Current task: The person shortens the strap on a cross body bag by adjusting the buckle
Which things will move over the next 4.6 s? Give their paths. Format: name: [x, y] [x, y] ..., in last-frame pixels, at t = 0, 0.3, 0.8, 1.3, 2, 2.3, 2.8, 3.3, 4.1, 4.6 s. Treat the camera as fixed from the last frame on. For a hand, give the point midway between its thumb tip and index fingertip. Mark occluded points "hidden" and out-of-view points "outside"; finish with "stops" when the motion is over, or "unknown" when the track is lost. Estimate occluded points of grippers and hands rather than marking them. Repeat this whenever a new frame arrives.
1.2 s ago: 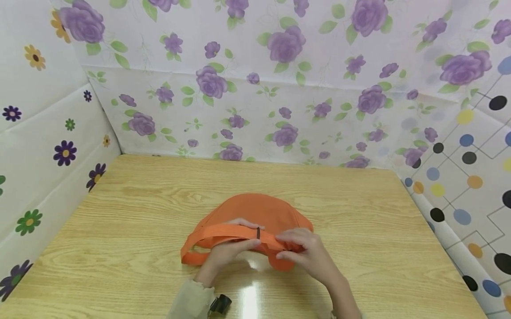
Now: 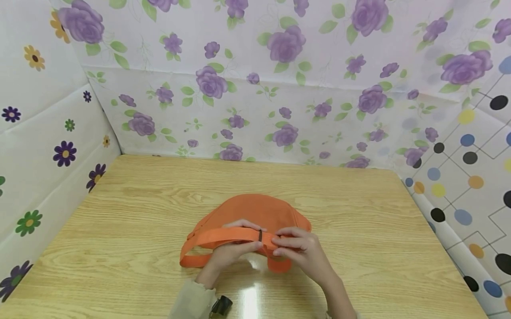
left hand: [260, 235] [261, 235] [264, 237] [265, 235] [266, 234] [267, 236] [266, 232] [261, 235] [253, 244] [250, 245]
right hand: [270, 246] [268, 246] [269, 248] [269, 246] [264, 241] [264, 238] [261, 242] [260, 240] [266, 239] [266, 240]

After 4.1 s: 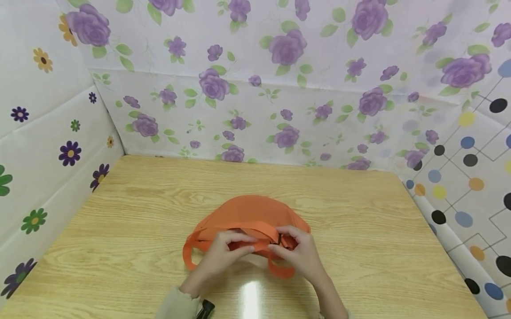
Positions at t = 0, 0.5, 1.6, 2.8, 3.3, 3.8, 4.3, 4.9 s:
left hand: [254, 243] [251, 245] [247, 244] [244, 243] [239, 242] [232, 241] [223, 242] [210, 242]
right hand: [267, 238] [267, 239] [270, 242] [278, 241] [280, 241] stops

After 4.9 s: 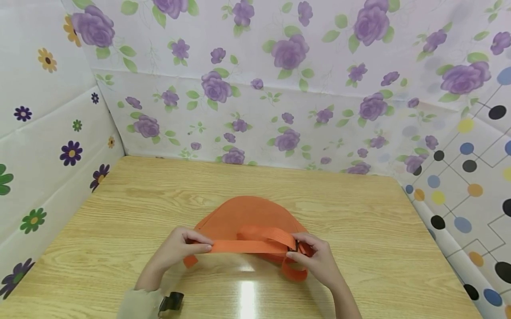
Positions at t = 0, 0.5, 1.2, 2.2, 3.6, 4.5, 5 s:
left hand: [210, 244] [202, 243] [195, 246] [226, 256] [274, 263] [264, 262] [253, 257]

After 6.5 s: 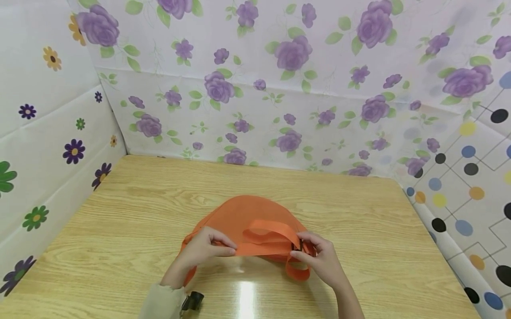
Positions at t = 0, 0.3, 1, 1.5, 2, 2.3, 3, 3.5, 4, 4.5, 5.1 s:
left hand: [234, 247] [232, 247] [229, 247] [223, 249] [218, 247] [216, 248] [207, 248] [205, 247] [212, 254] [221, 249] [257, 249]
right hand: [289, 243] [288, 244] [287, 244] [286, 245] [285, 246] [285, 248] [283, 247] stops

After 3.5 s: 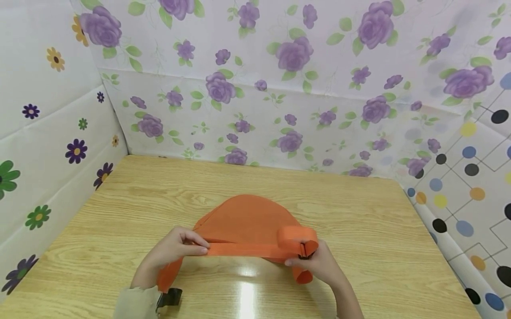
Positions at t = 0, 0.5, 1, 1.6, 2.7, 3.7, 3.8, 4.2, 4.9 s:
left hand: [207, 246] [213, 254] [222, 249] [258, 249] [280, 257] [275, 254] [274, 253] [268, 251] [252, 247]

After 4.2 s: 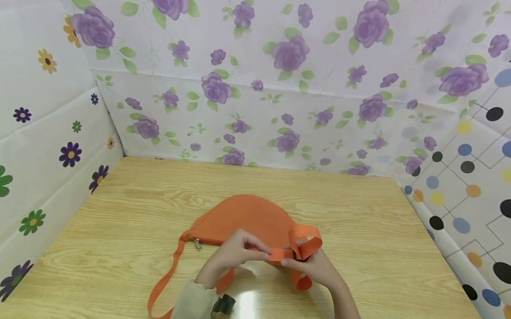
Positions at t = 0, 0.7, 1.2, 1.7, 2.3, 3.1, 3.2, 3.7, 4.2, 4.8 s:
left hand: [266, 252] [250, 249] [242, 247] [235, 244] [227, 241] [215, 240] [213, 240] [204, 239] [197, 242] [196, 244]

